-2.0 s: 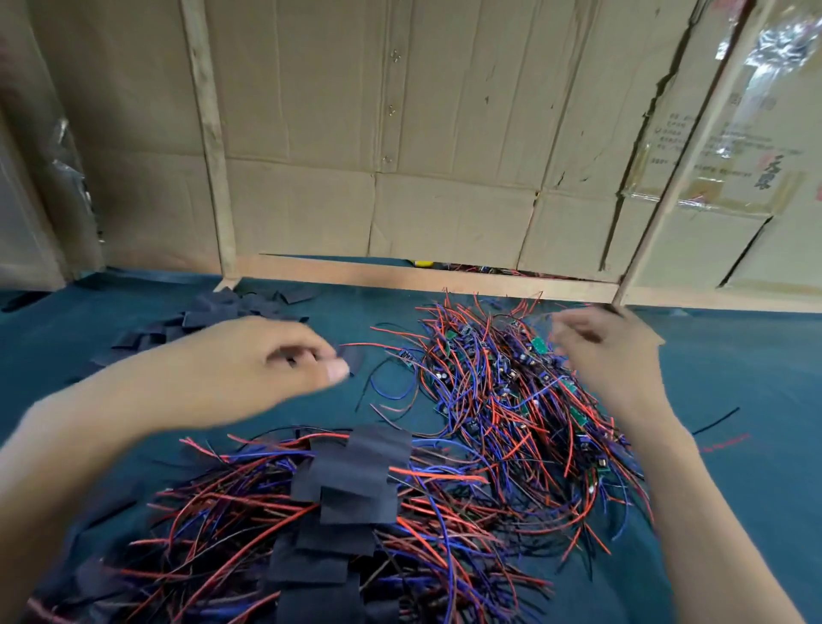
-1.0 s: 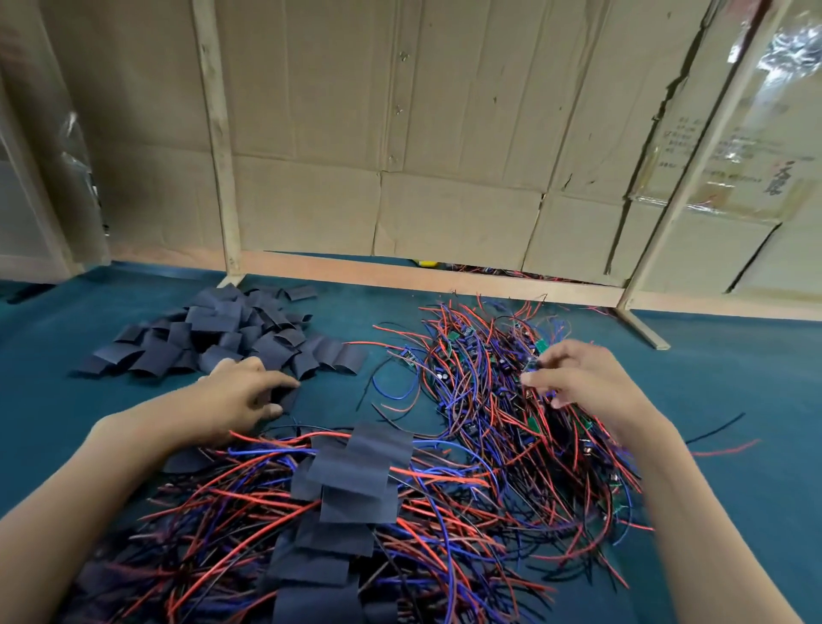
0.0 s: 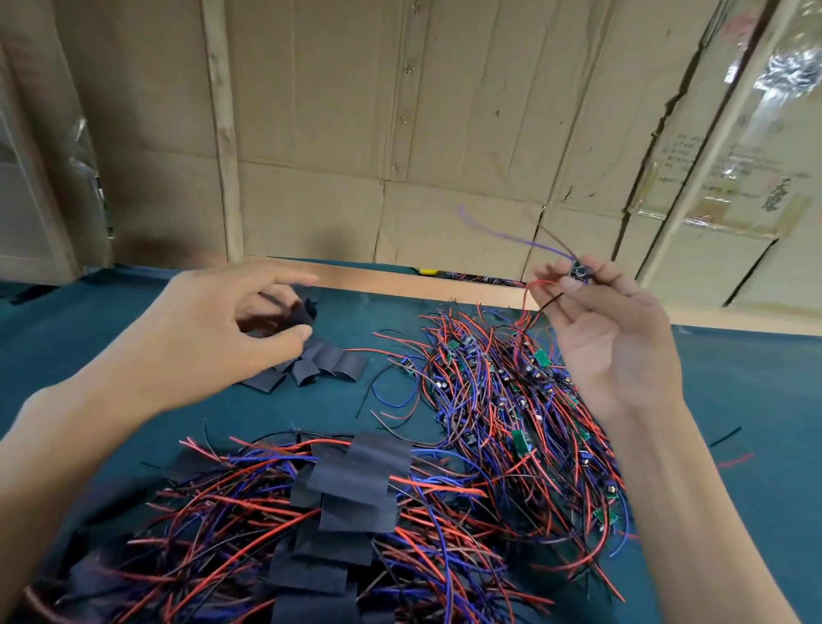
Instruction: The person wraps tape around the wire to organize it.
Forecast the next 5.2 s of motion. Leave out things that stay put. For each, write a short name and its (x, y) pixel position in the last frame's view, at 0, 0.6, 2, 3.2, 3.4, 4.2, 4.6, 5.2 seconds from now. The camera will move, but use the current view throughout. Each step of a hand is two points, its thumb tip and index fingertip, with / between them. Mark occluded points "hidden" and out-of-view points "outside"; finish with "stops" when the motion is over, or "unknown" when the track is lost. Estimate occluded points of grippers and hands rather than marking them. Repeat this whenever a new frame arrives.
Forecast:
black heat-shrink sleeve: (295, 318) (382, 341) (337, 306) (348, 326) (347, 323) (365, 333) (377, 348) (331, 333)
small circuit board with wires: (581, 273) (502, 351) (547, 322) (543, 327) (541, 324) (504, 345) (457, 361) (426, 343)
left hand: (302, 337)/(324, 281) (379, 363)/(404, 308) (347, 325)/(359, 267) (352, 344)/(363, 293) (351, 339)/(360, 287) (367, 350)/(375, 298) (378, 362)/(387, 311) (350, 339)/(364, 296)
right hand: (560, 289)/(579, 264) (499, 346)/(455, 315) (476, 317)/(466, 324) (463, 325)/(472, 344) (471, 320)/(479, 343) (432, 339)/(432, 355) (395, 374)/(414, 301) (426, 357)/(398, 345)

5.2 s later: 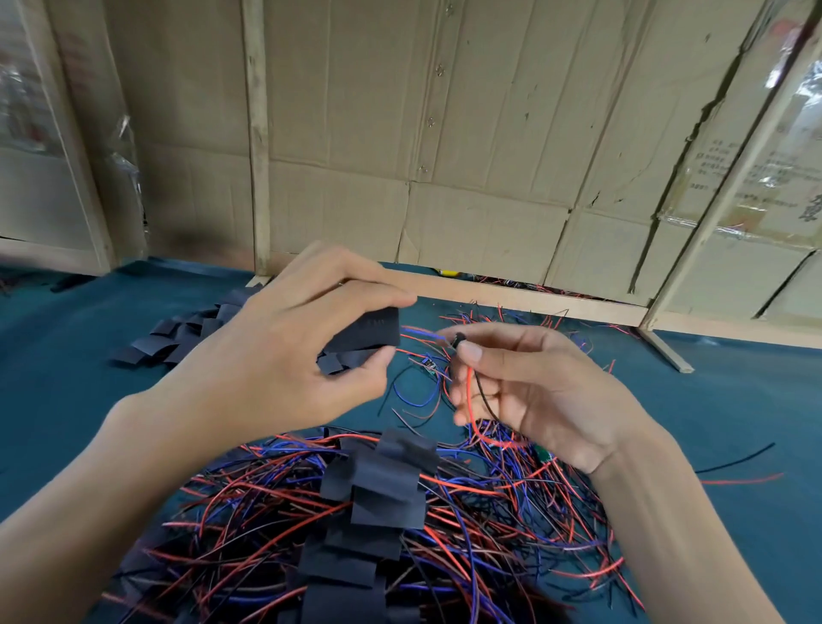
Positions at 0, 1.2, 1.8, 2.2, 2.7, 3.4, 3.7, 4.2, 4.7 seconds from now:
black heat-shrink sleeve: (363, 331) (406, 411) (375, 494) (375, 494) (375, 494) hidden hidden hidden hidden
small circuit board with wires: (460, 344) (445, 420) hidden hidden hidden hidden hidden hidden hidden
black heat-shrink sleeve: hidden hidden hidden (285, 380) (283, 381) (413, 340) (438, 353) (441, 359) (444, 361)
small circuit board with wires: hidden hidden hidden hidden (566, 382) (684, 229) (654, 234) (635, 243) (617, 255)
left hand: (385, 337)/(400, 295) (446, 444)/(488, 320) (295, 381)/(292, 348) (279, 379)/(275, 362) (288, 386)/(296, 347) (410, 373)/(425, 331) (434, 385)/(447, 338) (433, 395)/(452, 336) (440, 392)/(456, 334)
right hand: (461, 358)/(431, 345) (472, 427)/(457, 400) (525, 454)/(545, 455) (508, 462)/(532, 437) (548, 385)/(561, 385) (706, 226)/(688, 217) (667, 236)/(656, 221) (646, 241)/(650, 237) (638, 255)/(616, 232)

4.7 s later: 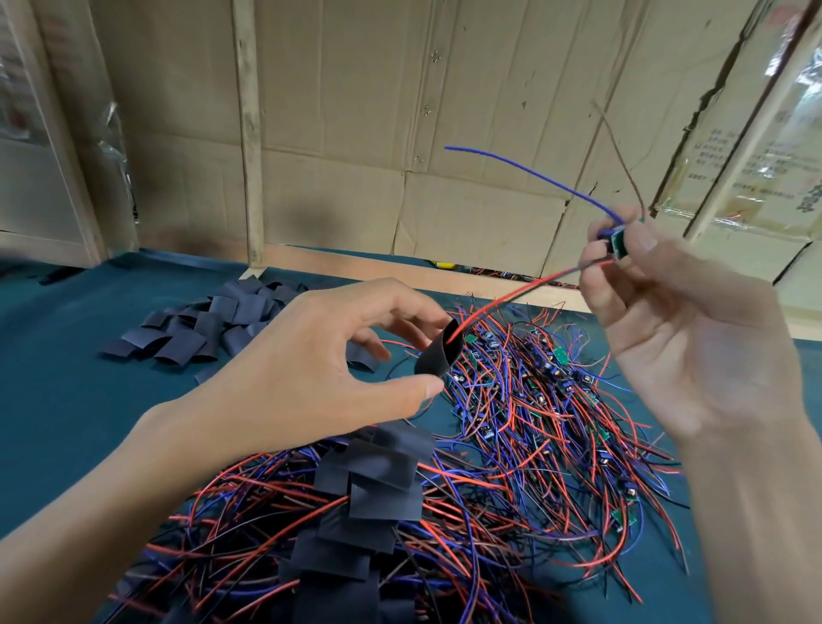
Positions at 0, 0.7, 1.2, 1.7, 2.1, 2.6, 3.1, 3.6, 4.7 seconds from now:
black heat-shrink sleeve: (439, 352) (438, 347) (413, 370) (414, 356) (406, 380) (367, 419) stops
small circuit board with wires: (615, 242) (473, 318) (469, 325) (457, 333) (427, 375) hidden hidden hidden hidden
small circuit board with wires: hidden hidden hidden hidden hidden hidden hidden (545, 419) (658, 292)
left hand: (434, 382)/(451, 323) (426, 377)/(445, 344) (415, 375)/(441, 370) (404, 361)/(433, 356) (400, 401)/(413, 369) (306, 307)/(307, 302) (263, 368)/(242, 365) (263, 364)/(283, 330) (257, 313)/(253, 277)
right hand: (637, 241)/(615, 218) (479, 345)/(483, 300) (479, 347)/(481, 310) (471, 352)/(463, 316) (481, 378)/(457, 323) (532, 390)/(533, 375) (508, 391)/(517, 377) (537, 415)/(538, 429) (636, 299)/(638, 290)

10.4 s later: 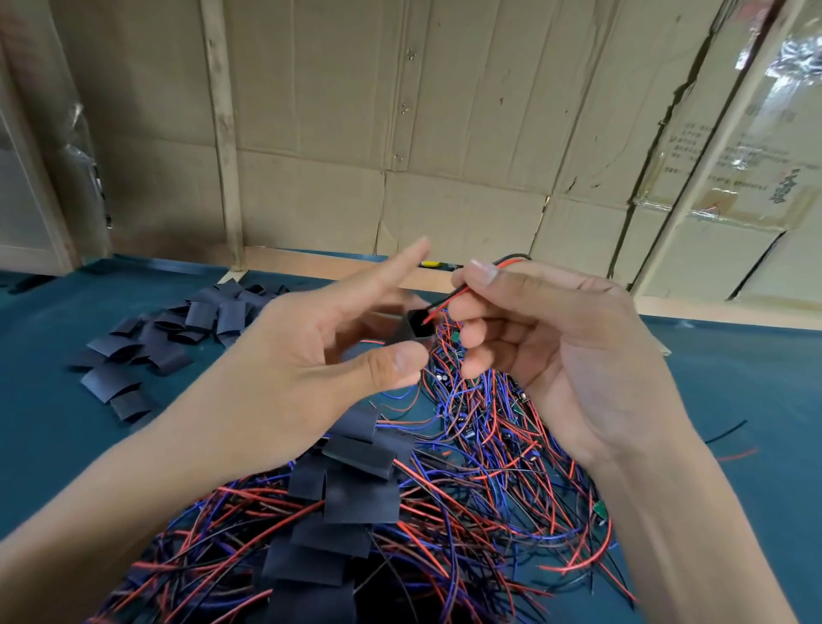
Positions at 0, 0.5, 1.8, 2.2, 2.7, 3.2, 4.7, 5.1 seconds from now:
black heat-shrink sleeve: (411, 329) (408, 322) (364, 342) (371, 353) (370, 350) (371, 360) (414, 297) (433, 315)
small circuit board with wires: (527, 264) (479, 289) (534, 256) (539, 256) (534, 248) (553, 249) (510, 302) (522, 302)
left hand: (424, 363)/(429, 256) (405, 331)/(426, 274) (395, 336)/(398, 301) (416, 372)/(414, 310) (414, 371)/(417, 308) (417, 386)/(431, 333) (389, 310)/(389, 291) (372, 336)/(418, 288)
right hand: (474, 285)/(448, 303) (420, 316)/(417, 296) (466, 290)/(455, 286) (472, 285)/(465, 281) (455, 284)/(462, 280) (417, 323)/(452, 290) (447, 316)/(440, 304) (447, 330)/(443, 320)

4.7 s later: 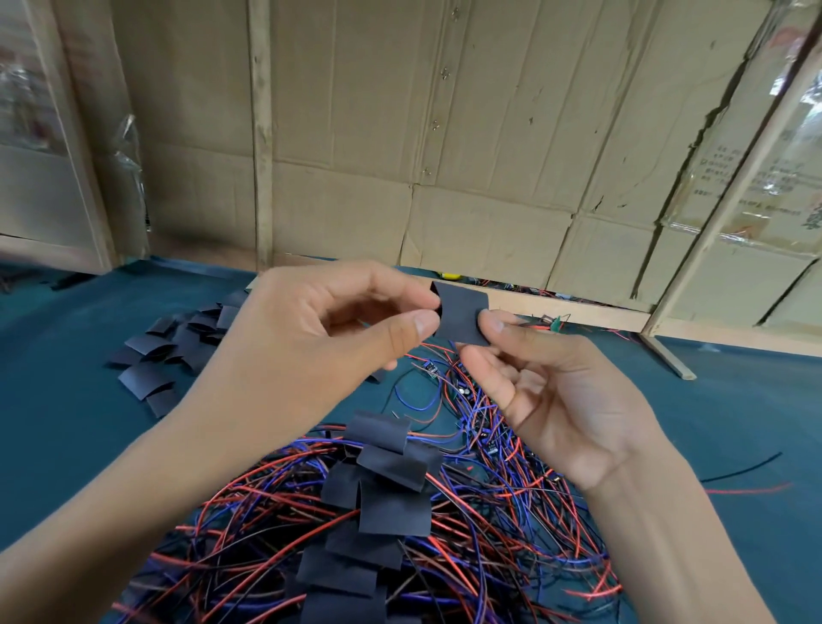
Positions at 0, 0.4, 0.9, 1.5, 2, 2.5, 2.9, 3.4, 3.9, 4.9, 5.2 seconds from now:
black heat-shrink sleeve: (460, 314) (476, 332) (438, 354) (475, 340) (467, 338) (487, 348) (449, 354) (438, 357) (461, 372) (483, 388) (479, 395)
small circuit board with wires: (555, 323) (566, 323) (552, 318) (566, 363) (449, 327) (534, 343) (461, 318) (433, 315) (446, 332) (461, 370) (454, 385)
left hand: (437, 327)/(438, 308) (415, 350)/(462, 306) (425, 366)/(412, 364) (456, 369)/(432, 362) (437, 323)/(436, 326) (413, 409)/(396, 422) (429, 312)/(442, 271) (425, 307)/(431, 281) (417, 331)/(449, 309) (488, 411)/(462, 380) (442, 396)/(441, 390)
right hand: (491, 334)/(483, 322) (489, 347)/(485, 338) (456, 370)/(462, 350) (464, 356)/(434, 295) (465, 309)/(434, 325) (461, 322)/(443, 355) (420, 345)/(452, 394) (395, 359)/(468, 389) (416, 384)/(489, 399) (460, 412)/(482, 402) (441, 415)/(486, 406)

